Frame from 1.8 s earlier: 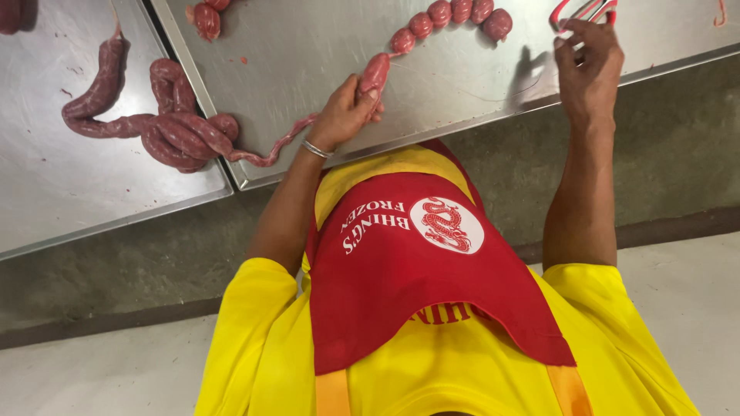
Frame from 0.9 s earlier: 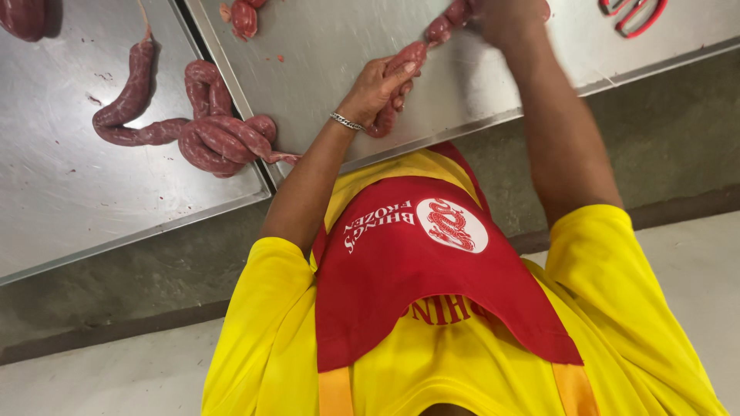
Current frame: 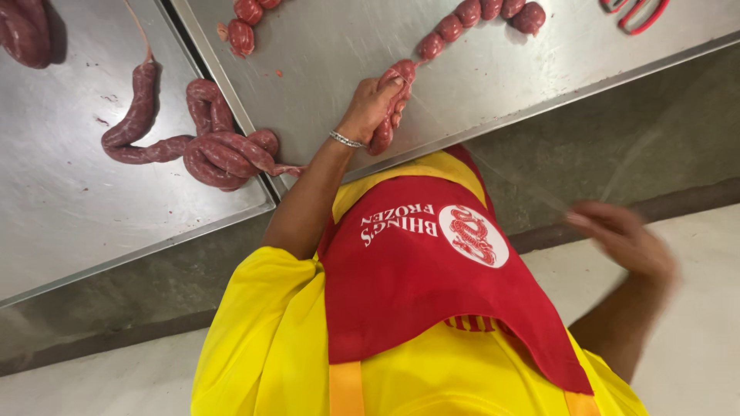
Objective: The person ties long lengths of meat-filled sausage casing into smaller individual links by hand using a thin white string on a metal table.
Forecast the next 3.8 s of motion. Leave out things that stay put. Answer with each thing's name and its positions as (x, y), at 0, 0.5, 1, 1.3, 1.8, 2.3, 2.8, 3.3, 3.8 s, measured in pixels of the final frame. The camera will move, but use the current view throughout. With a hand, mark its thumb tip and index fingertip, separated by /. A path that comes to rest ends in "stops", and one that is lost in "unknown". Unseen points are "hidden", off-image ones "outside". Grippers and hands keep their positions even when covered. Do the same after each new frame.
long sausage partly tied into links: (393, 92) (376, 109) (371, 103) (365, 103) (361, 108) (344, 92) (347, 104) (350, 112) (338, 109)
thin white string: (526, 194) (604, 196) (575, 185) (557, 177) (523, 164) (544, 171) (564, 147) (588, 118) (550, 165)
left hand: (400, 79)/(403, 97) (382, 82)/(386, 95) (378, 98)/(387, 90) (374, 90)/(382, 95) (368, 85)/(375, 102) (322, 69)/(357, 75) (356, 91)/(361, 109) (354, 88)/(361, 110) (319, 90)/(349, 94)
right hand: (582, 224)/(577, 218) (562, 226)/(561, 232) (549, 76)/(578, 18) (390, 121)/(338, 90) (612, 171)/(592, 184) (565, 179)/(559, 178) (368, 116)/(316, 91) (602, 164)/(592, 169) (574, 171)/(568, 173)

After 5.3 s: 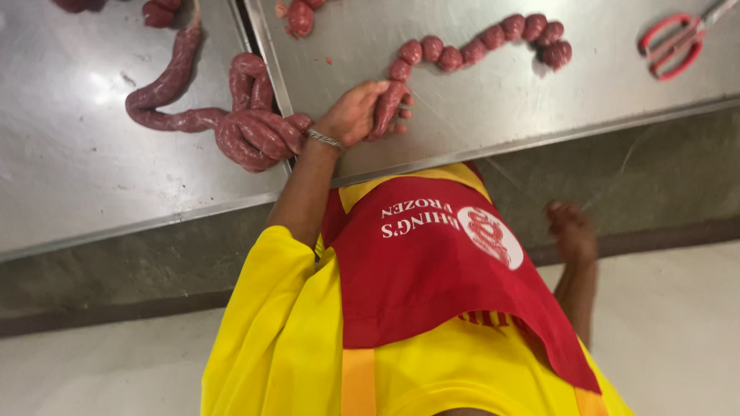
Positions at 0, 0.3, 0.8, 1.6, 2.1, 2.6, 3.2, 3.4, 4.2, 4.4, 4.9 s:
long sausage partly tied into links: (390, 104) (379, 102) (390, 99) (387, 103) (363, 111) (329, 123) (320, 115) (321, 122) (306, 115) stops
thin white string: (520, 187) (499, 171) (453, 136) (509, 196) (525, 193) (393, 121) stops
left hand: (381, 81)/(404, 97) (386, 114)/(391, 102) (393, 89)/(391, 116) (383, 85)/(390, 104) (351, 129)/(346, 121) (314, 149)/(316, 136) (296, 146)/(280, 137) (262, 146)/(259, 141) (186, 95)/(224, 84) (194, 87)/(225, 86) (233, 129)/(265, 150)
right hand: (554, 205)/(552, 206) (571, 90)/(606, 41) (480, 142)/(467, 128) (519, 203)/(519, 209) (551, 178)/(547, 181) (576, 155)/(591, 152) (367, 115)/(360, 104) (357, 133)/(341, 101) (346, 131)/(347, 134) (352, 127)/(352, 119) (300, 170)/(271, 109)

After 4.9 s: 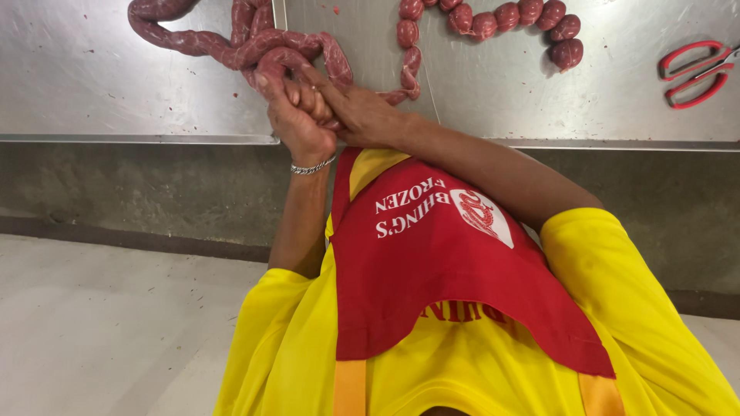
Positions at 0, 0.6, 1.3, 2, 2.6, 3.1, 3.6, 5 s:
long sausage partly tied into links: (341, 81) (370, 88) (400, 89) (404, 112) (372, 76) (378, 97) (390, 106) (388, 100)
thin white string: (431, 98) (431, 98) (431, 98) (431, 98) (431, 98) (678, 131) hidden (528, 199)
left hand: (261, 77)/(290, 106) (250, 108)/(286, 131) (263, 99)/(289, 126) (305, 103)/(263, 101) (397, 71)/(371, 42) (376, 80)/(389, 87) (388, 79)/(405, 95) (397, 63)/(402, 79)
right hand: (322, 135)/(304, 62) (349, 128)/(345, 114) (388, 120)/(393, 111) (689, 91)/(725, 82) (436, 83)/(456, 34) outside/(738, 160) (551, 63)/(583, 39) (560, 240)/(554, 233)

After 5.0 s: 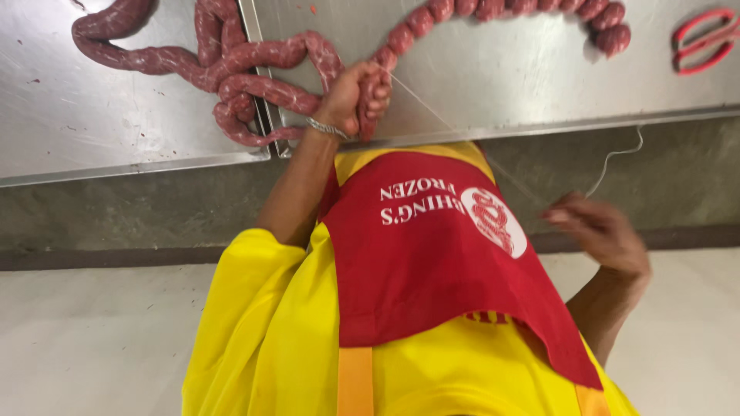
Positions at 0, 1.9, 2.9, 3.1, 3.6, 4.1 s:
long sausage partly tied into links: (369, 104) (399, 76) (373, 98) (374, 101) (397, 109) (407, 110)
thin white string: (520, 187) (435, 108) (435, 108) (435, 108) (428, 84) (429, 78)
left hand: (372, 66)/(380, 82) (418, 52)/(421, 77) (371, 74)/(386, 82) (373, 72)/(385, 84) (398, 71)/(403, 84) (408, 73)/(412, 85)
right hand: (555, 222)/(548, 216) outside (526, 74)/(526, 56) (470, 84)/(471, 77) (417, 77)/(414, 69) (423, 71)/(421, 61)

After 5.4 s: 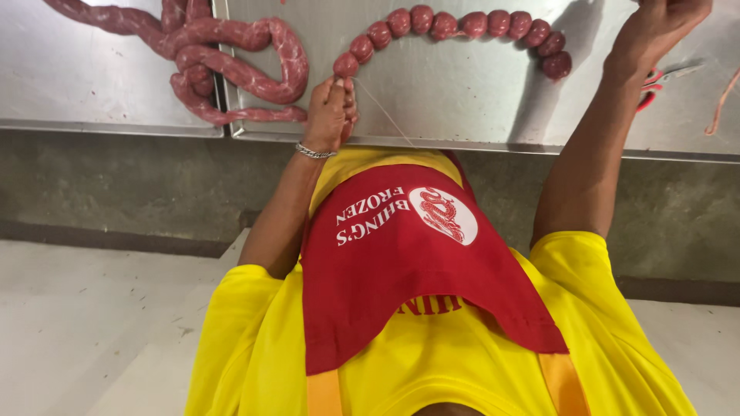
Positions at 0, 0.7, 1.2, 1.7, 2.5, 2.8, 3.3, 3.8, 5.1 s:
long sausage partly tied into links: (341, 106) (343, 99) (362, 100) (352, 103) (344, 103) (348, 105) (345, 84) (335, 85) (339, 71)
thin white string: (387, 116) (499, 122) (498, 125) (497, 128) (509, 185) (562, 125) (502, 154) (450, 180) hidden
left hand: (344, 82)/(350, 91) (342, 77)/(345, 89) (369, 80)/(371, 91) (358, 80)/(360, 92) (346, 83)/(352, 96) (355, 94)/(357, 111) (347, 66)/(365, 81) (344, 73)/(349, 88) (354, 66)/(354, 72)
right hand: outside/(673, 1) (570, 145)/(562, 142) (549, 76)/(591, 42) (451, 136)/(441, 133) (540, 194)/(532, 191) (478, 49)/(506, 27) (365, 147)/(322, 125) (491, 217)/(477, 214) outside

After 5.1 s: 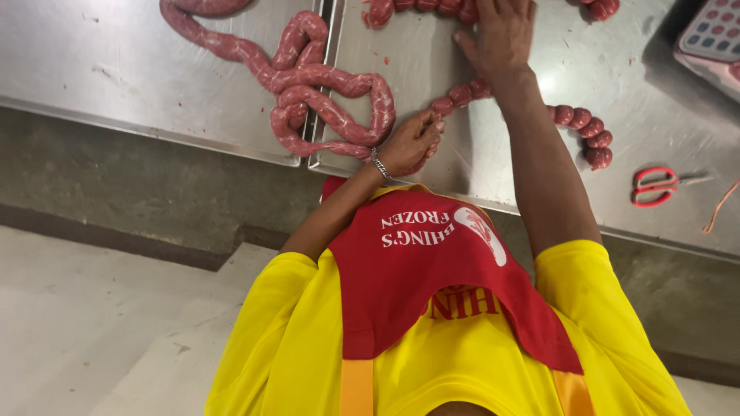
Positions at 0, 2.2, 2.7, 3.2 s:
long sausage partly tied into links: (428, 127) (444, 123) (445, 119) (444, 115)
chain of tied sausage links: (474, 9) outside outside outside
left hand: (443, 126)/(441, 130) (460, 115)/(459, 120) (458, 109)/(458, 115) (461, 104)/(459, 109)
right hand: (463, 38)/outside outside unknown

